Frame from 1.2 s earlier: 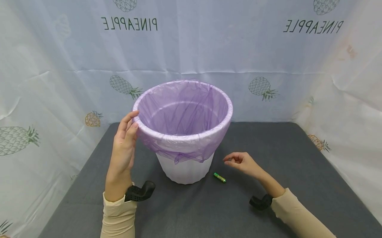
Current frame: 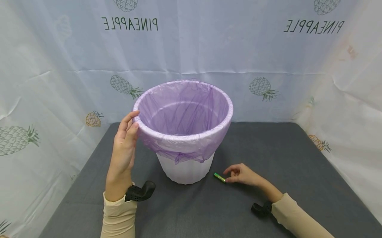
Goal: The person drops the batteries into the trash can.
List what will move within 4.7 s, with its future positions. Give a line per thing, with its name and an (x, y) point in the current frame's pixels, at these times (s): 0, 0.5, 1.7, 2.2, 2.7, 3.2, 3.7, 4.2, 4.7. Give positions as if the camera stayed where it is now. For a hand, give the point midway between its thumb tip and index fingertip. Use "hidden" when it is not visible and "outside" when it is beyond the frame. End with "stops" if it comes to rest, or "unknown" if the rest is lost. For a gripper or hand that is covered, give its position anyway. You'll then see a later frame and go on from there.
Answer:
green and yellow battery: (220, 178) (221, 178) (221, 176) (221, 175) (222, 173) (225, 167) (229, 160) (232, 154) (234, 150)
right hand: (226, 181) (226, 182) (225, 181) (226, 179) (227, 177) (230, 171) (234, 164) (237, 157) (241, 153)

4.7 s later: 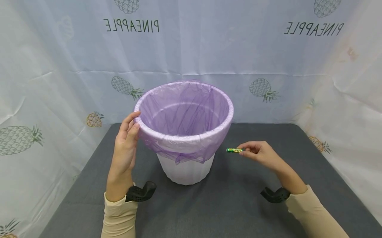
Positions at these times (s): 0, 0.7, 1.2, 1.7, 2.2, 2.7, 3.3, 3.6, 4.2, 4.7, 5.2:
green and yellow battery: (235, 151) (237, 145) (241, 140) (243, 135) (246, 129) (249, 123) (246, 116) (244, 115) (235, 112) (229, 111) (209, 126)
right hand: (241, 153) (243, 148) (248, 143) (250, 138) (253, 133) (255, 127) (254, 120) (251, 118) (242, 115) (236, 114) (236, 112)

